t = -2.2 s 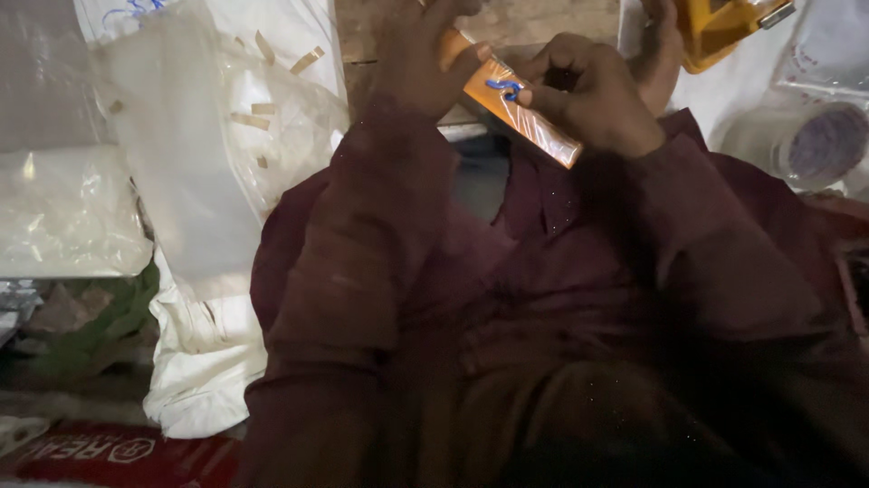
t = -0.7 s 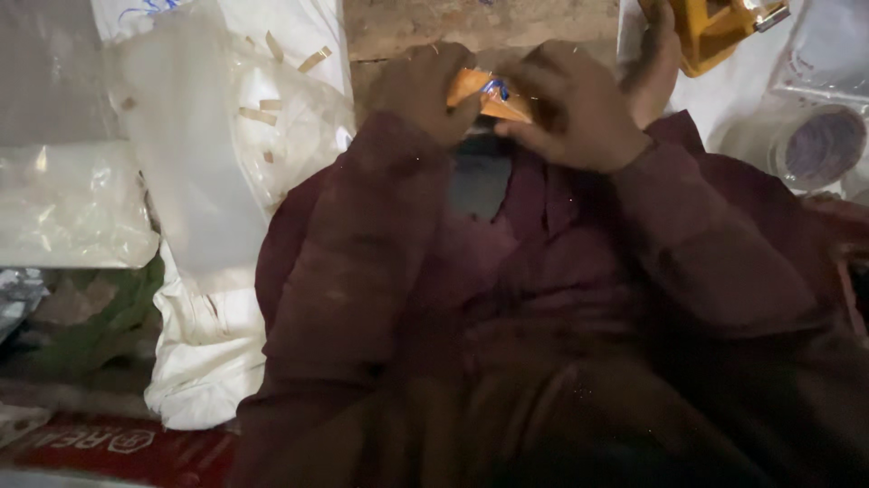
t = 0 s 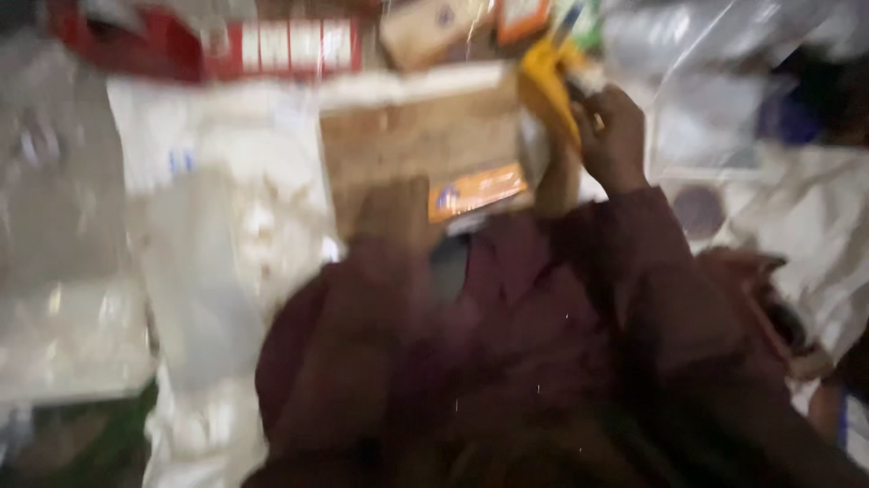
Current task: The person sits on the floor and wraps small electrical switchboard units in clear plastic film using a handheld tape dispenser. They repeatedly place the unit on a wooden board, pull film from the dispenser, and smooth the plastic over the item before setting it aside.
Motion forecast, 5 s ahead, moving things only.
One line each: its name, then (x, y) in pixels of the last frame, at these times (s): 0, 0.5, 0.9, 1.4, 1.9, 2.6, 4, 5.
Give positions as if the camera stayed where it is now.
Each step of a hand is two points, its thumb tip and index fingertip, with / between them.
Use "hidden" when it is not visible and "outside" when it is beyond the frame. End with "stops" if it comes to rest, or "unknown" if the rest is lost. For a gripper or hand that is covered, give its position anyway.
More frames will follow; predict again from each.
red three-panel wooden switchboard: (477, 192) (479, 192) (477, 178) (484, 179) (492, 158) (490, 164) (485, 213) (493, 203)
left hand: (448, 222)/(421, 202) (468, 226)/(447, 199) (466, 206)/(448, 181) (471, 212)/(458, 170) (466, 207)/(465, 169) (468, 205)/(463, 163) (466, 255)/(442, 224) (472, 250)/(447, 214)
right hand: (575, 127)/(579, 121) (590, 115)/(589, 125) (590, 135)/(592, 151) (527, 177)/(526, 174) (474, 177)/(477, 196) (479, 171)/(479, 191) (583, 163)/(584, 163) (465, 227)/(481, 245)

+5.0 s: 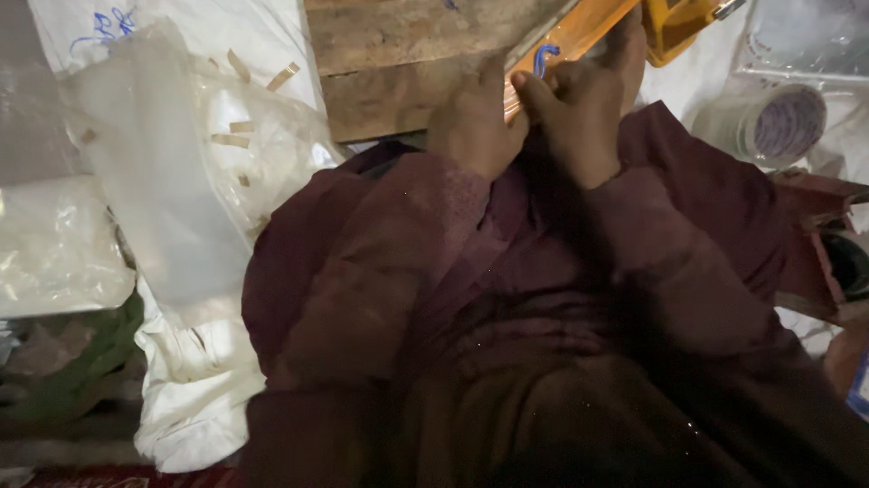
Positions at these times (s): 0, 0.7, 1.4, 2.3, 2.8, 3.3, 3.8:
red three-panel wooden switchboard: (568, 41) (550, 35) (546, 20) (556, 17) (525, 45) (560, 34) (597, 55)
left hand: (523, 113)/(495, 55) (507, 107)/(482, 45) (505, 112)/(478, 15) (512, 91)/outside (461, 106)/(458, 8) (531, 116)/(513, 61) (442, 38)/(458, 30)
right hand: (521, 77)/(538, 105) (644, 12)/(641, 22) (724, 14)/(727, 31) (506, 89)/(519, 114) (521, 73)/(538, 69) (558, 63)/(565, 42) (618, 68)/(603, 14)

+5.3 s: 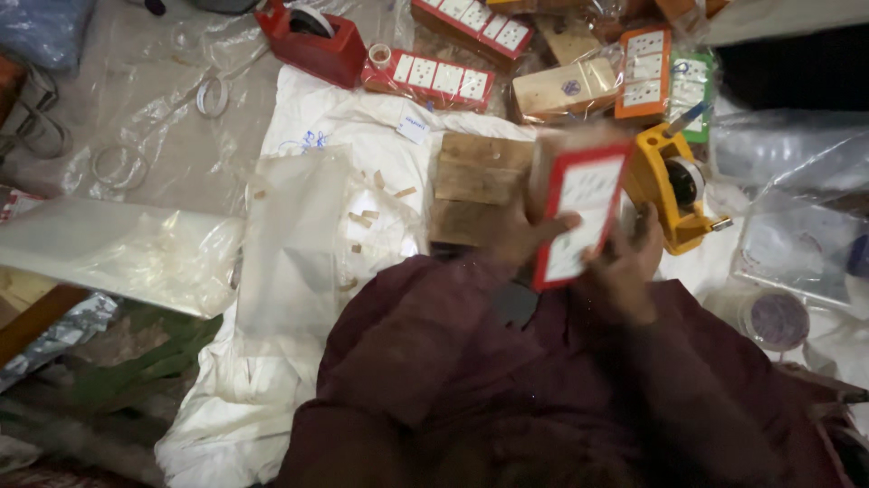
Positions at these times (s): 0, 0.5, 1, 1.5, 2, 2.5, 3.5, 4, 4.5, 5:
red three-panel wooden switchboard: (580, 210) (529, 273) (573, 216) (554, 247) (544, 252) (564, 247) (564, 233) (564, 233) (570, 223) (526, 160)
left hand: (574, 215)/(544, 168) (483, 145)/(453, 136) (443, 144)/(486, 126) (414, 140)/(440, 131) (468, 157)/(445, 119) (466, 141)/(489, 108) (607, 324)/(622, 304) (590, 264)/(586, 239) (578, 240)/(532, 206) (544, 201)/(495, 178)
right hand: (585, 253)/(605, 204) (550, 294)/(538, 286) (594, 269)/(605, 217) (579, 276)/(629, 214) (570, 282)/(556, 259) (583, 285)/(566, 269) (582, 299)/(569, 293) (591, 284)/(599, 255) (600, 259)/(619, 222) (552, 189)/(556, 144)

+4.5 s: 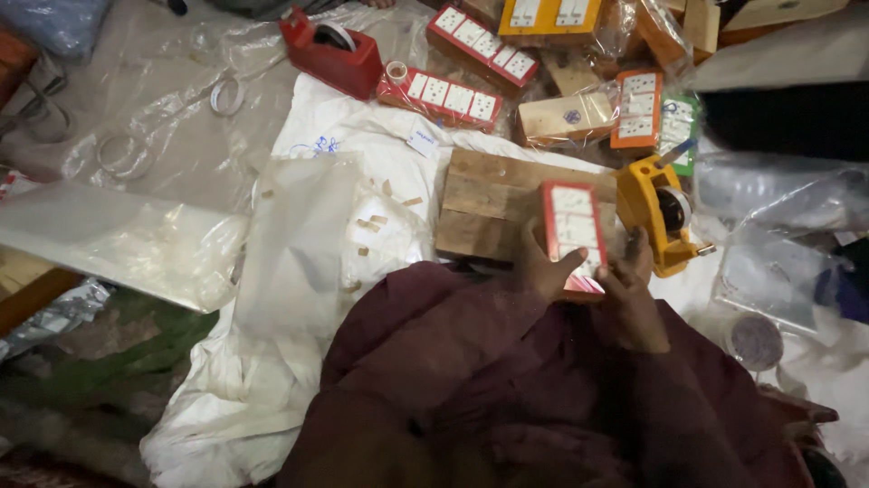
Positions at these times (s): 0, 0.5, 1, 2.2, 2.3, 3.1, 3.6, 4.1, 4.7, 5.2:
red three-panel wooden switchboard: (573, 237) (537, 174) hidden hidden hidden hidden hidden hidden hidden hidden
red four-panel wooden switchboard: (441, 98) (441, 98) (441, 98) (441, 98) (441, 98) (576, 198) (591, 236) (549, 254) (571, 220) (559, 210)
left hand: (578, 255)/(534, 221) (552, 213)/(504, 191) (441, 162)/(421, 158) (568, 210)/(558, 198) (564, 206)/(556, 197) (591, 238)/(579, 185) (568, 242)/(553, 195) (486, 201)/(555, 196) (466, 148)/(466, 152) (508, 188)/(500, 162)
right hand: (601, 272)/(619, 239) (565, 201)/(568, 160) (537, 209)/(525, 195) (540, 145)/(534, 146) (515, 122)/(514, 129) (651, 190)/(651, 213) (566, 288)/(597, 233) (544, 305)/(572, 237) (588, 237)/(577, 203) (585, 239)/(583, 208)

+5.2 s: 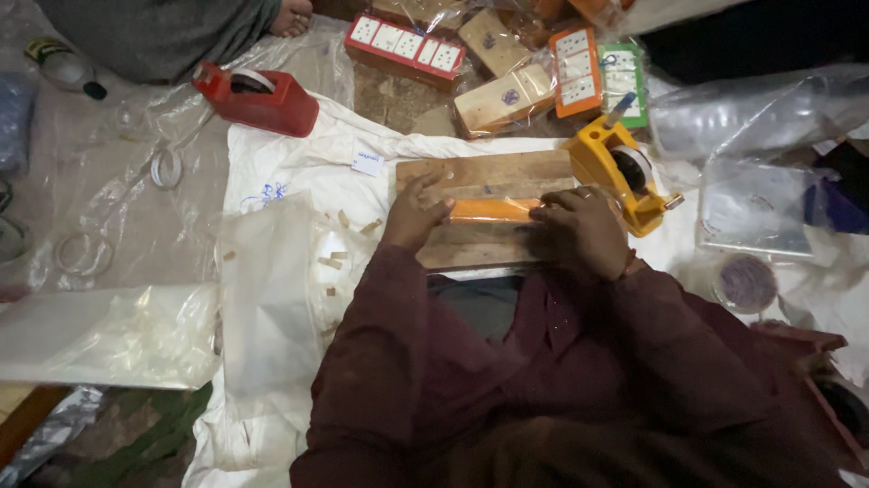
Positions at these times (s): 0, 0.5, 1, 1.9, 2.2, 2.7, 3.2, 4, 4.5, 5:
red four-panel wooden switchboard: (509, 217) (519, 222) (533, 226) (524, 234) (523, 231) (519, 227) (523, 224) (525, 202) (532, 199) (541, 219)
left hand: (455, 202)/(442, 175) (460, 201)/(474, 188) (455, 216)/(464, 192) (440, 202)/(446, 189) (437, 200)/(445, 188) (438, 200)/(442, 194) (452, 198)/(457, 192) (451, 188)/(454, 174) (462, 187)/(461, 177) (470, 198)/(472, 192)
right hand: (542, 242)/(532, 211) (578, 230)/(569, 207) (621, 224)/(621, 212) (606, 199)/(613, 202) (611, 191)/(621, 201) (611, 182)/(615, 193) (619, 167)/(616, 169) (615, 170)/(617, 177) (619, 168)/(623, 184) (632, 168)/(637, 186)

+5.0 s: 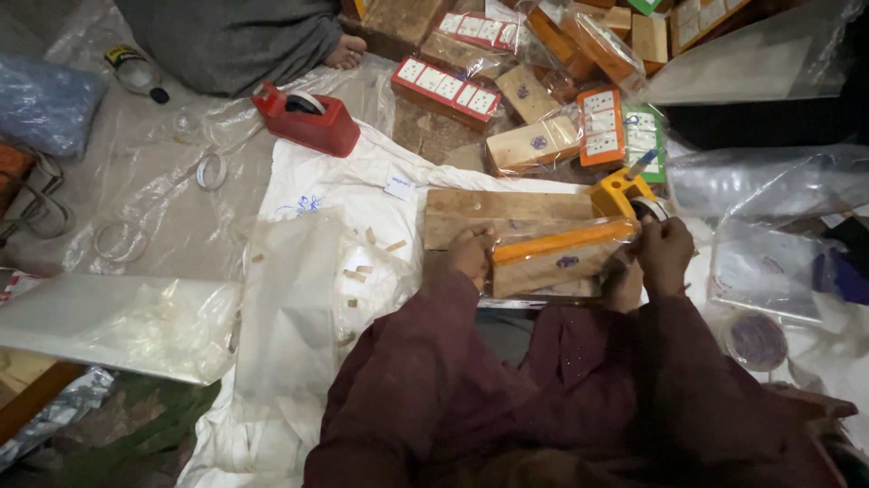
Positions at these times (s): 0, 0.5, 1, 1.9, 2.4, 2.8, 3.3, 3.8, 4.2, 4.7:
red four-panel wooden switchboard: (561, 258) (562, 241) (546, 253) (542, 255) (557, 254) (554, 255) (550, 249) (550, 249) (543, 243) (553, 266)
left hand: (495, 232)/(497, 226) (497, 231)/(495, 222) (467, 220)/(471, 216) (444, 221)/(441, 204) (542, 253)/(547, 252) (544, 252)/(550, 243) (537, 251)/(535, 240) (534, 253)/(537, 242) (471, 251)/(476, 248) (503, 255)/(504, 251)
right hand: (649, 216)/(654, 234) (647, 216)/(650, 229) (665, 218)/(677, 230) (578, 257)/(575, 244) (572, 259)/(569, 243) (566, 260)/(567, 242) (612, 241)/(615, 234) (570, 259)/(565, 248) (570, 260)/(569, 255) (599, 273)/(588, 278)

